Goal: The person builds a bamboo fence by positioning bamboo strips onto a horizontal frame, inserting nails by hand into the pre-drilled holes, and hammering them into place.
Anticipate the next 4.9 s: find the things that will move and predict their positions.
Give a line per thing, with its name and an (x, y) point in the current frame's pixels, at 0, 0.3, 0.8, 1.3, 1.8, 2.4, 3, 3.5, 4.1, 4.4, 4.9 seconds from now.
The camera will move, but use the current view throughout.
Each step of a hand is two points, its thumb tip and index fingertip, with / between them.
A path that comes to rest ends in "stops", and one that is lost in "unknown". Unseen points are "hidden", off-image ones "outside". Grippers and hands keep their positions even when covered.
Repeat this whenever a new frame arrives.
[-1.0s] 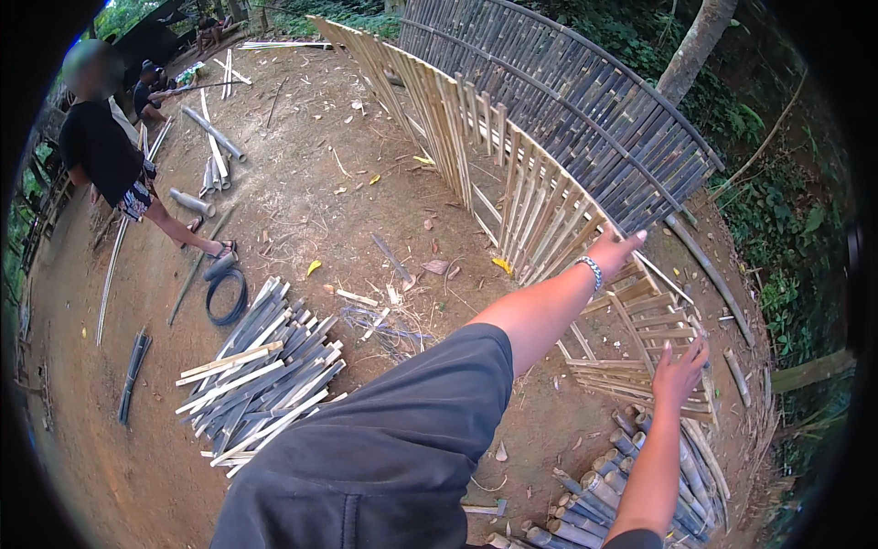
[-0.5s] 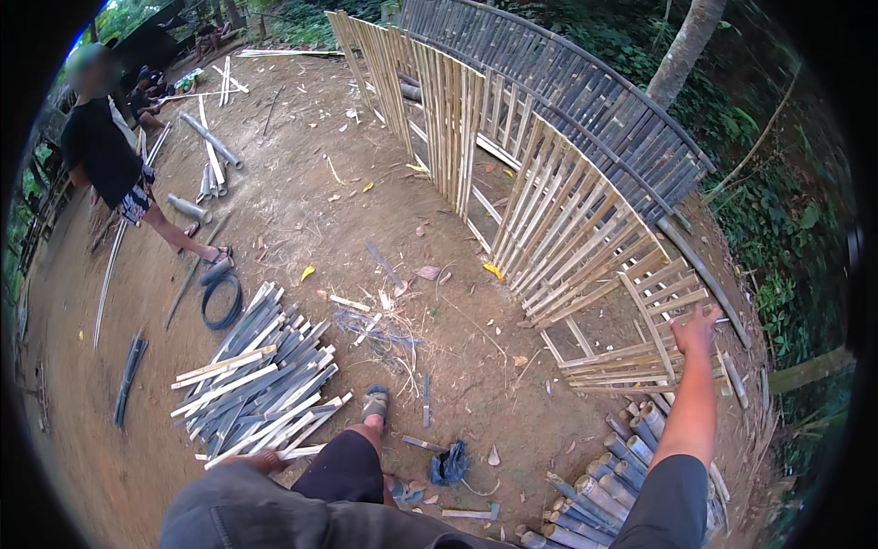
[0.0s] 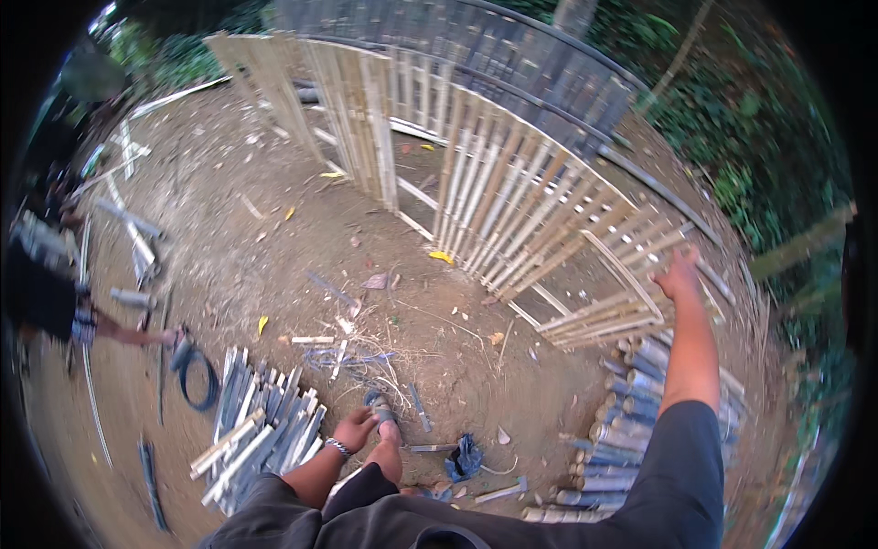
pale bamboo slat fence panel: (464, 185) (469, 181) (480, 187) (500, 187) (541, 199) (537, 206) (540, 207) (543, 206) (551, 203) (534, 200) (506, 186)
short pale bamboo strip: (624, 274) (622, 272) (623, 273) (615, 264) (620, 274) (586, 288) (586, 287) (588, 288) (602, 278) (597, 283) (598, 289)
left hand: (378, 417)/(369, 410) (351, 419)/(339, 410) (302, 405)/(293, 404) (542, 221)/(553, 180) (586, 210)/(569, 186) (578, 214)/(559, 189) (581, 209)/(564, 186) (582, 210)/(565, 186) (589, 207)/(569, 185) (587, 208)/(566, 187) (606, 218)/(591, 194)
right hand: (657, 279)/(676, 246) (660, 287)/(671, 253) (660, 289)/(670, 255) (648, 285)/(664, 250) (670, 307)/(685, 311) (633, 315)/(636, 334) (635, 315)/(636, 333) (637, 318)/(638, 331) (626, 311)/(656, 318) (632, 313)/(651, 319) (652, 326)/(645, 326)

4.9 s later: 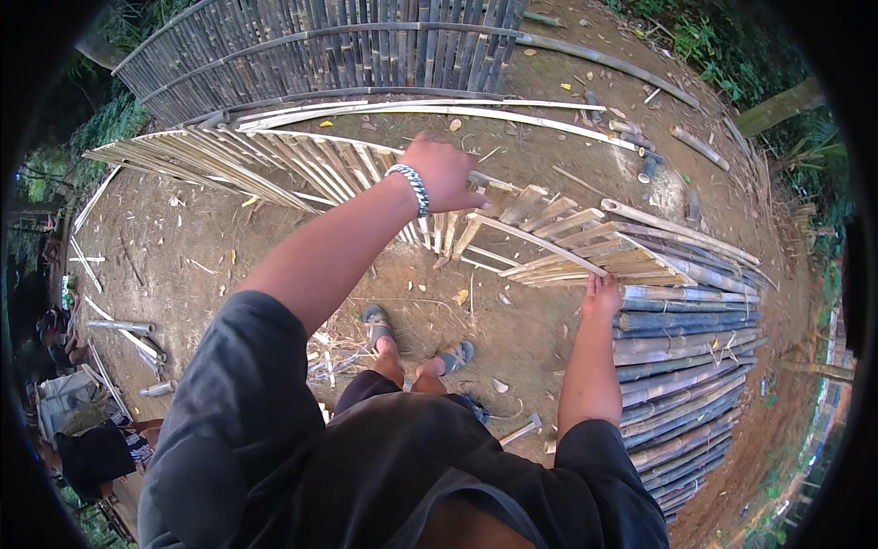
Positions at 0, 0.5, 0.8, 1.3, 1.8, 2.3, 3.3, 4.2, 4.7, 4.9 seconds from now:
pale bamboo slat fence panel: (373, 189) (369, 179) (382, 189) (390, 193) (406, 190) (387, 185) (389, 187) (403, 185) (388, 182) (387, 179)
short pale bamboo strip: (539, 242) (549, 249) (544, 247) (543, 249) (457, 318) (542, 383) (551, 360) (523, 327) stops
left hand: (491, 207)/(469, 171) (543, 218)/(506, 199) (540, 207)/(503, 197) (539, 206)/(496, 200) (544, 204)/(500, 195) (546, 201)/(503, 194) (535, 201)/(505, 181) (535, 202)/(506, 180) (539, 205)/(509, 185) (542, 206)/(511, 186)
right hand: (613, 274)/(607, 271) (615, 274)/(609, 272) (611, 271)/(607, 267) (606, 271)/(603, 267) (535, 297)/(545, 289) (559, 405)/(571, 405) (568, 384)/(575, 379) (587, 337)/(603, 319) (623, 254)/(638, 221) (613, 254)/(630, 235)

